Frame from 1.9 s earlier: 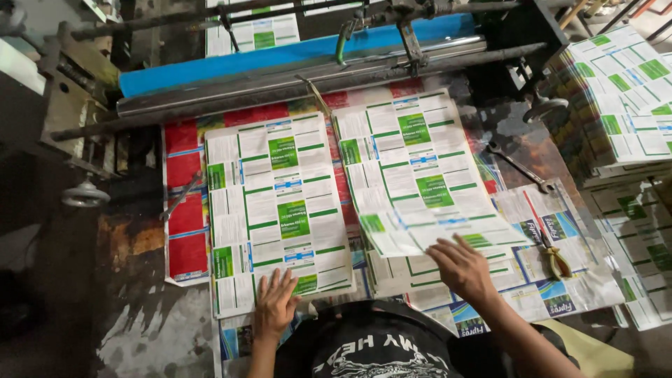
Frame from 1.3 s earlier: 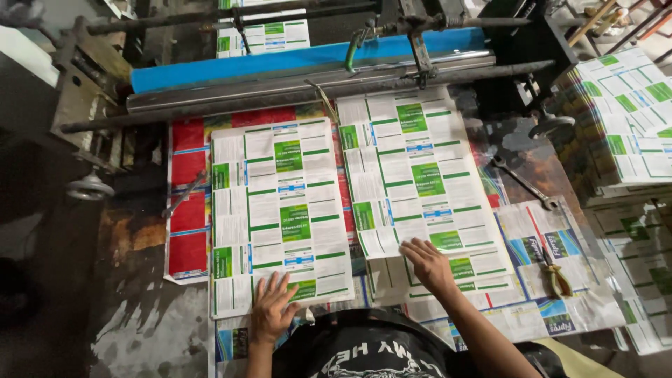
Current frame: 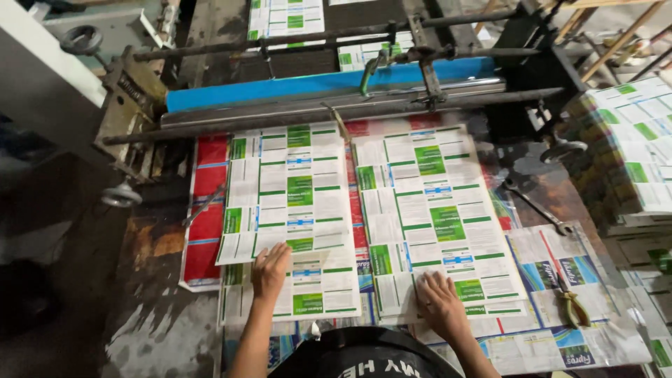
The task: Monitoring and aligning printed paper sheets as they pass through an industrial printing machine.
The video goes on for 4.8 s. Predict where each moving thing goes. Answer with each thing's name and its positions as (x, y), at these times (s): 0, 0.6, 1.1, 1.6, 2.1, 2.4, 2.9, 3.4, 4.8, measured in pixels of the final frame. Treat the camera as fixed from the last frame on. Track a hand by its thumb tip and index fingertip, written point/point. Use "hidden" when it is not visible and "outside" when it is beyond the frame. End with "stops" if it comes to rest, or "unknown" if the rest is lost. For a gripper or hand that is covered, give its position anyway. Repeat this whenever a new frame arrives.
green and white printed sheet: (286, 189) (285, 141) (295, 59) (295, 59) (295, 59) (295, 59) (295, 59) (295, 59) hidden
green and white printed sheet: (436, 218) (436, 218) (436, 218) (436, 218) (430, 214) (442, 212) (416, 186) (409, 148) (382, 9)
green and white printed sheet: hidden (293, 230) (293, 230) (293, 230) (293, 230) (293, 230) (293, 230) (293, 230) (288, 155)
left hand: (282, 256)/(291, 248) (306, 271)/(308, 254) (314, 320)/(311, 290) (306, 311)/(303, 302) (302, 314)/(306, 301) (294, 312)/(306, 299) (295, 310)/(307, 305) (295, 310)/(306, 307) (306, 247)/(309, 229)
right hand: (418, 304)/(417, 280) (416, 315)/(416, 284) (420, 316)/(418, 289) (418, 323)/(414, 314) (420, 299)/(415, 293) (427, 297)/(415, 291) (404, 273)/(397, 271) (399, 228)/(392, 210) (399, 318)/(405, 283)

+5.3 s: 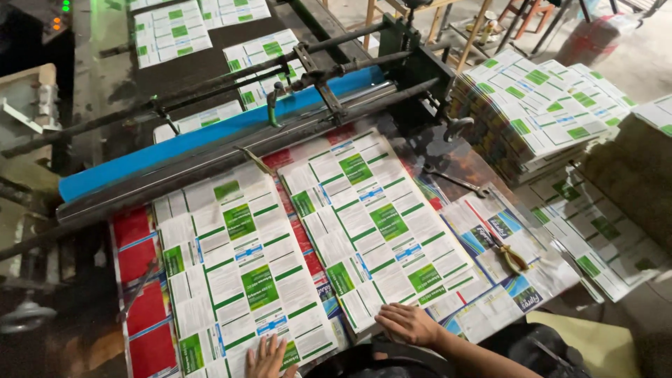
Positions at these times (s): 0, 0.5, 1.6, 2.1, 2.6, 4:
green and white printed sheet: (376, 220) (376, 218) (333, 190) (306, 176) (198, 93) (198, 93)
green and white printed sheet: (244, 281) (244, 281) (244, 281) (233, 290) (227, 255) (158, 110)
green and white printed sheet: hidden hidden hidden hidden (266, 358) (232, 253)
left hand: (299, 363)/(286, 339) (290, 368)/(289, 343) (287, 359)/(288, 363) (260, 354)/(265, 343) (264, 317)/(272, 306) (268, 309)/(271, 305)
right hand: (387, 331)/(378, 317) (386, 307)/(381, 308) (350, 254)/(338, 243) (356, 248)/(348, 236) (383, 296)/(376, 283) (396, 315)/(389, 290)

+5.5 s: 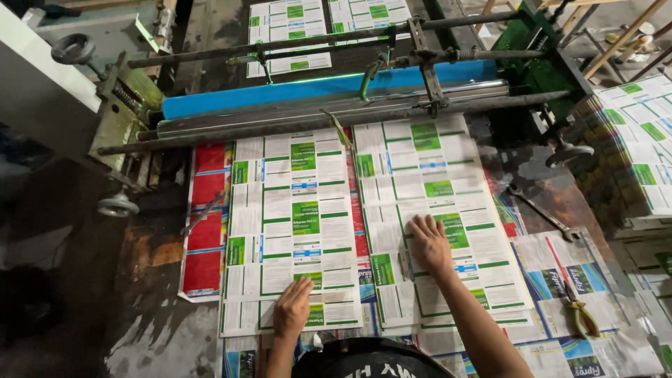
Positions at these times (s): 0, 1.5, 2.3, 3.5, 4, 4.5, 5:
green and white printed sheet: (292, 215) (306, 143) (305, 42) (305, 42) (305, 42) (305, 42) hidden
green and white printed sheet: (414, 158) (396, 16) (396, 16) (396, 16) hidden hidden hidden
green and white printed sheet: (446, 262) (446, 262) (468, 210) (432, 150) (413, 21) stops
green and white printed sheet: hidden (300, 242) (300, 242) (297, 238) (293, 199) (303, 154) (302, 46)
green and white printed sheet: hidden hidden hidden (452, 236) (452, 236) (452, 236) (460, 213)
left hand: (308, 290)/(313, 282) (321, 280)/(320, 259) (311, 318)/(314, 310) (297, 312)/(309, 300) (297, 262)/(309, 254) (316, 274)/(316, 254) (315, 323)/(316, 296)
right hand: (413, 240)/(408, 219) (423, 341)/(426, 287) (427, 303)/(417, 295) (411, 247)/(404, 225) (417, 298)/(415, 282) (418, 326)/(415, 298) (454, 307)/(431, 296)

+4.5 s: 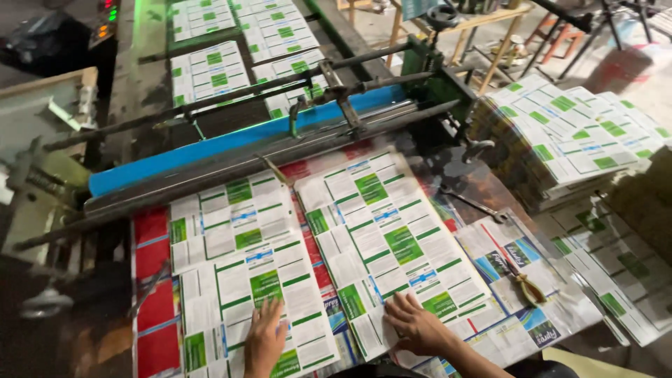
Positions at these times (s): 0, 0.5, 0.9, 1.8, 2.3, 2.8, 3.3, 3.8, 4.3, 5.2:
green and white printed sheet: (231, 210) (202, 117) (202, 117) (202, 117) (202, 117) (202, 117) hidden hidden hidden hidden
green and white printed sheet: (391, 242) (389, 229) (368, 218) (349, 185) (269, 93) stops
green and white printed sheet: (257, 310) (257, 310) (257, 310) (234, 318) (222, 291) (219, 237) (190, 143) stops
green and white printed sheet: hidden hidden hidden (388, 265) (388, 265) (388, 265) (388, 265) (390, 256) (361, 213) (336, 161)
green and white printed sheet: hidden hidden hidden hidden hidden (245, 325) (245, 325) (245, 325) (245, 325) (217, 291)
left hand: (286, 320)/(281, 300) (295, 373)/(290, 343) (299, 365)/(293, 354) (264, 358)/(270, 348) (271, 333)/(281, 323) (267, 296)/(275, 282) (309, 374)/(296, 347) (296, 368)/(293, 355) (298, 370)/(297, 354) (274, 350)/(288, 334)
right hand: (394, 345)/(385, 318) (418, 316)/(396, 312) (391, 297)/(374, 293) (365, 253)/(353, 239) (388, 305)/(380, 295) (395, 350)/(384, 305) (394, 362)/(389, 326) (408, 332)/(398, 330) (368, 282)/(355, 280) (383, 279)/(368, 265)

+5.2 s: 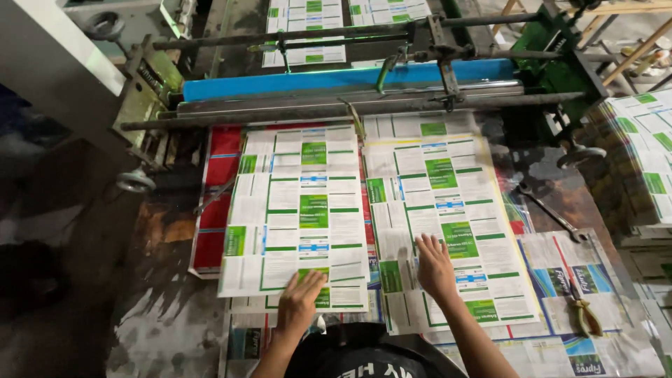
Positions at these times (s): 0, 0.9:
green and white printed sheet: (420, 124) (394, 41)
green and white printed sheet: (298, 208) (315, 140)
left hand: (309, 285)/(325, 276) (329, 246)/(338, 231)
right hand: (428, 256)/(417, 238) (424, 338)/(427, 294)

